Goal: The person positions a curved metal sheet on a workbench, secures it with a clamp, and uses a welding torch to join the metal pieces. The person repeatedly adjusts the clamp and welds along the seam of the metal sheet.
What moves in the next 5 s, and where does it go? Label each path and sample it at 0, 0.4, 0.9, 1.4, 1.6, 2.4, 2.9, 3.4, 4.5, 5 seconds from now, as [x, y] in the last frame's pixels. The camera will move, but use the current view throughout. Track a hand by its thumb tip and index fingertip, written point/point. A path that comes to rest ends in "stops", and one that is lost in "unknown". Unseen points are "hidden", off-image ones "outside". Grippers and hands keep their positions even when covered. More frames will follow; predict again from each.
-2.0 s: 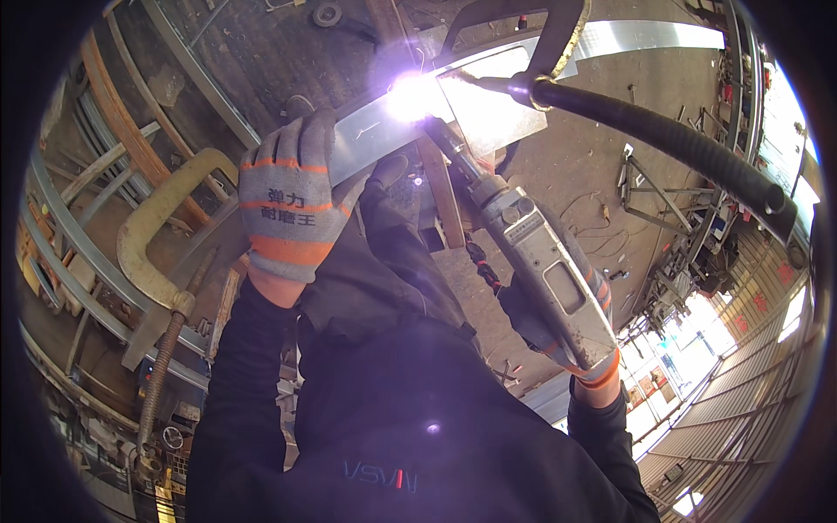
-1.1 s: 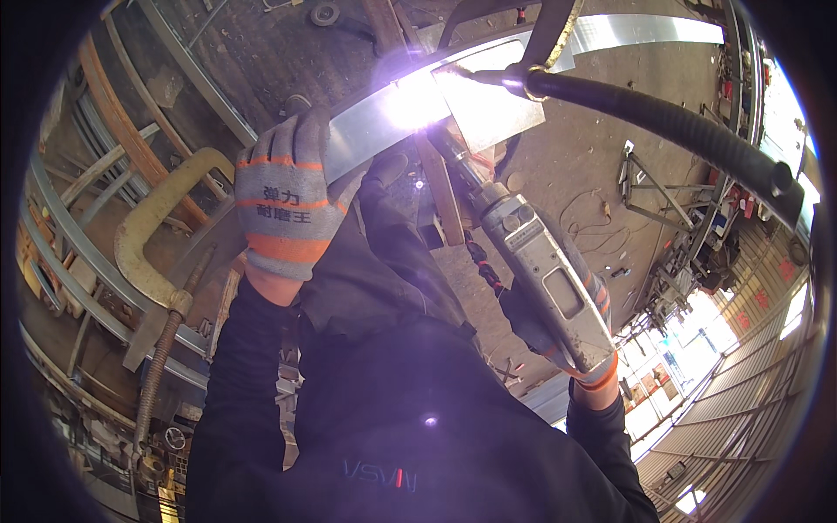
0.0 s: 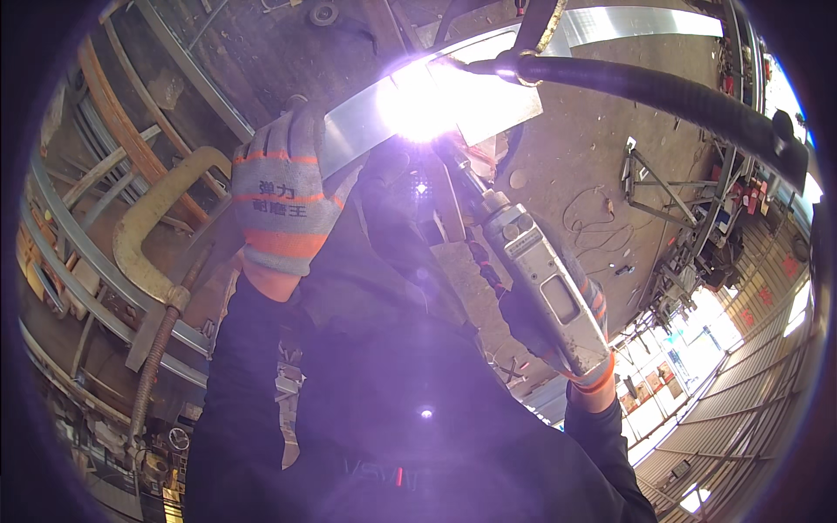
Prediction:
handheld welding torch: [538, 267] [532, 277] [509, 268] [493, 247] [491, 245] [493, 245] [496, 249] [500, 254] [509, 264] [511, 270]
right hand: [528, 317]/[521, 263] [506, 318]/[515, 263] [485, 305]/[500, 259] [470, 302]/[480, 250] [469, 294]/[478, 247] [476, 309]/[482, 247] [475, 304]/[485, 253] [475, 311]/[492, 264] [496, 329]/[503, 270] [505, 333]/[505, 272]

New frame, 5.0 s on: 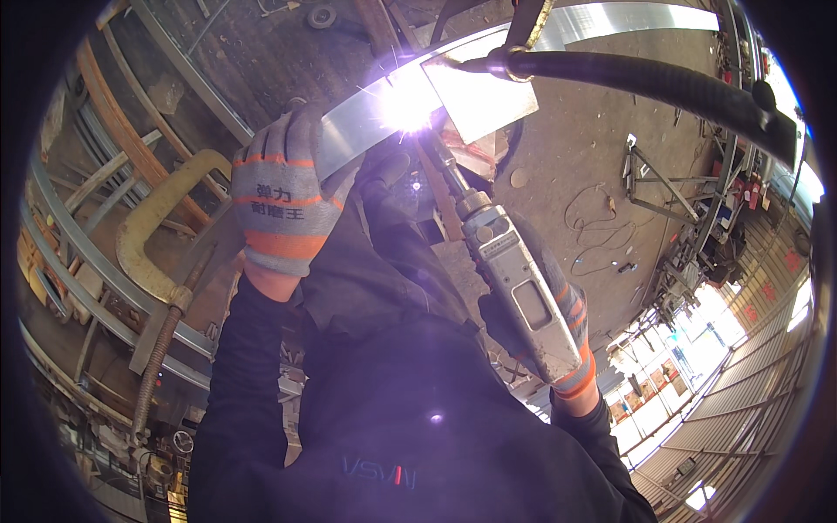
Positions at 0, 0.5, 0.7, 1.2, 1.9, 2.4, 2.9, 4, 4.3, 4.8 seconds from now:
handheld welding torch: [514, 268] [516, 273] [518, 273] [513, 262] [537, 320] [565, 331] [498, 259] [527, 322] [522, 343] [527, 256]
left hand: [356, 155]/[318, 100] [355, 156]/[317, 100] [351, 157]/[315, 100] [348, 159]/[314, 100] [437, 258]/[454, 193] [531, 283]/[558, 234] [490, 203]/[510, 174] [511, 180]/[534, 181] [515, 218]/[525, 208] [360, 198]/[332, 135]
right hand: [509, 331]/[508, 270] [500, 324]/[510, 269] [500, 315]/[515, 265] [490, 295]/[496, 252] [512, 354]/[526, 302] [535, 364]/[558, 317] [490, 284]/[543, 222] [504, 331]/[541, 298] [495, 346]/[533, 315] [501, 282]/[529, 237]

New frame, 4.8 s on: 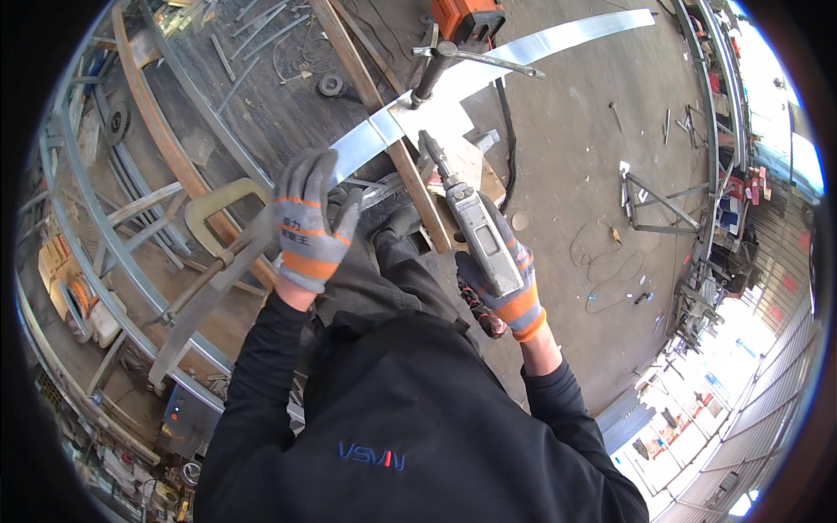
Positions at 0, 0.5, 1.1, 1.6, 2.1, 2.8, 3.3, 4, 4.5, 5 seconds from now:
handheld welding torch: [477, 230] [482, 233] [503, 264] [489, 268] [482, 259] [481, 248] [481, 235] [493, 180] [460, 172] [423, 166]
curved metal sheet assembly with C-clamps: [378, 131] [379, 132] [375, 104] [362, 102] [357, 102] [357, 103] [359, 99] [358, 99] [366, 105] [356, 110]
left hand: [353, 196]/[332, 150] [349, 186]/[319, 137] [325, 161]/[293, 114] [318, 145]/[303, 112] [314, 138]/[314, 117] [313, 140]/[309, 113] [332, 132]/[343, 85] [329, 105]/[309, 82] [340, 103]/[322, 97] [342, 152]/[335, 115]
right hand: [464, 258]/[472, 211] [466, 264]/[472, 219] [480, 291]/[494, 249] [473, 295]/[485, 244] [460, 288]/[468, 235] [456, 275]/[459, 228] [452, 262]/[455, 227] [474, 209]/[465, 183] [434, 209]/[448, 157] [409, 199]/[409, 155]

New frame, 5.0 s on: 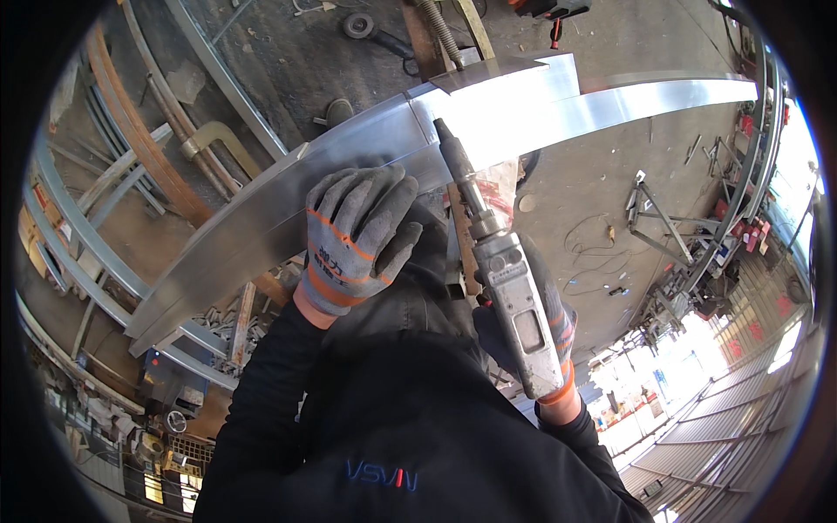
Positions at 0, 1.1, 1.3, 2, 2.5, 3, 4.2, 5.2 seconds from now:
handheld welding torch: [510, 285] [496, 266] [495, 266] [498, 265] [497, 265] [499, 267] [504, 274] [509, 280]
left hand: [407, 224]/[411, 181] [422, 228]/[433, 184] [424, 229]/[433, 187] [424, 227]/[437, 194] [424, 227]/[436, 189] [419, 233]/[428, 185] [420, 230]/[422, 207] [420, 228]/[420, 212]
right hand: [484, 315]/[500, 269] [470, 309]/[473, 282] [469, 305]/[469, 283] [468, 310]/[475, 282] [469, 316]/[475, 284] [475, 322]/[480, 286] [482, 331]/[487, 286] [489, 336]/[499, 288]

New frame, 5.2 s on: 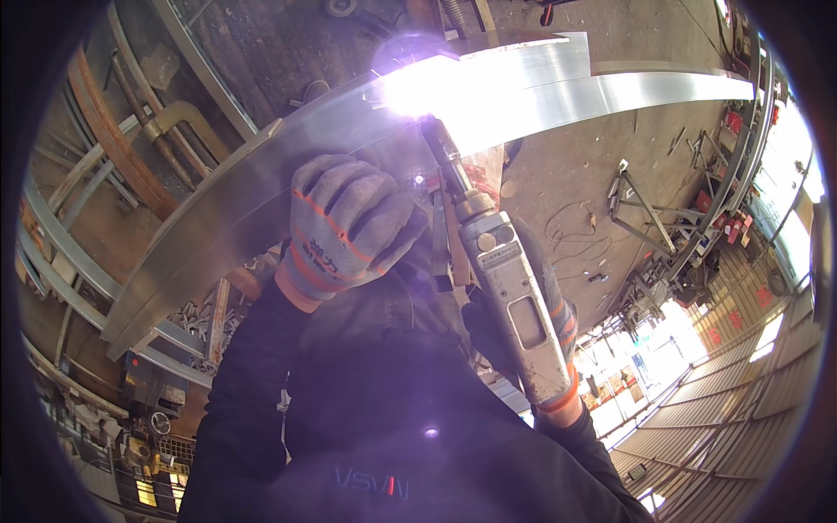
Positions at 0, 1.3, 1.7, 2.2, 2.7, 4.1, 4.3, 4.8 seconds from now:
handheld welding torch: [507, 275] [512, 283] [514, 287] [523, 292] [522, 288] [529, 287] [535, 302] [569, 368]
left hand: [410, 216]/[412, 199] [406, 221]/[400, 220] [406, 221]/[400, 220] [412, 225]/[400, 215] [407, 225]/[399, 219] [342, 195]/[330, 182] [346, 204]/[332, 196] [326, 166]/[307, 98]
right hand: [487, 336]/[496, 283] [492, 341]/[496, 294] [491, 341]/[499, 291] [491, 321]/[502, 286] [494, 344]/[509, 274] [507, 342]/[505, 303] [512, 349]/[504, 305] [544, 394]/[538, 334]

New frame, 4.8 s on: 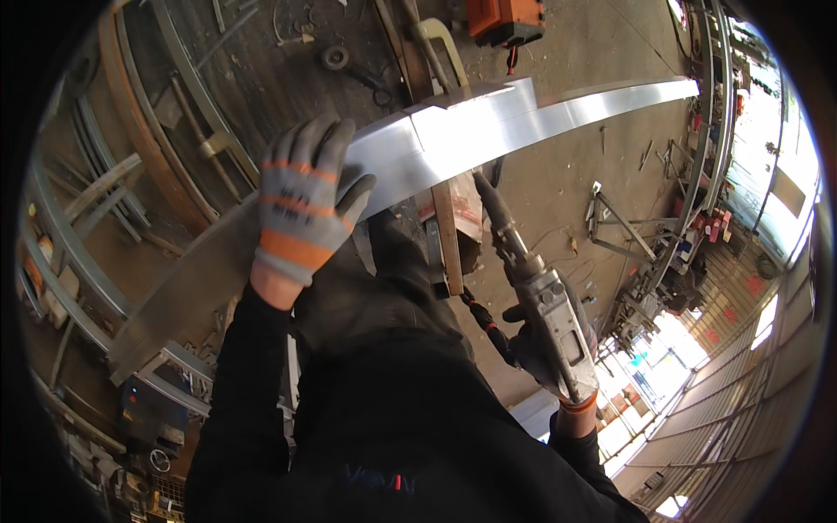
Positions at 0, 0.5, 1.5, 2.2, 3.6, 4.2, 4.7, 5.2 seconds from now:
handheld welding torch: [549, 315] [529, 392] [529, 388] [529, 391] [507, 389] [521, 355] [526, 343] [528, 329]
curved metal sheet assembly with C-clamps: [418, 150] [409, 134] [425, 157] [426, 163] [455, 190] [454, 213] [455, 210] [464, 223]
left hand: [358, 178]/[351, 129] [382, 175]/[356, 111] [394, 212]/[370, 158] [403, 218]/[387, 170] [423, 255]/[402, 184] [424, 255]/[418, 197] [419, 249]/[431, 202] [432, 266]/[457, 236]
right hand: [533, 333]/[521, 298] [497, 404]/[540, 368] [507, 407]/[531, 373] [508, 407]/[532, 376] [496, 404]/[510, 380] [503, 368]/[516, 345] [514, 364]/[518, 344] [512, 345]/[520, 323]

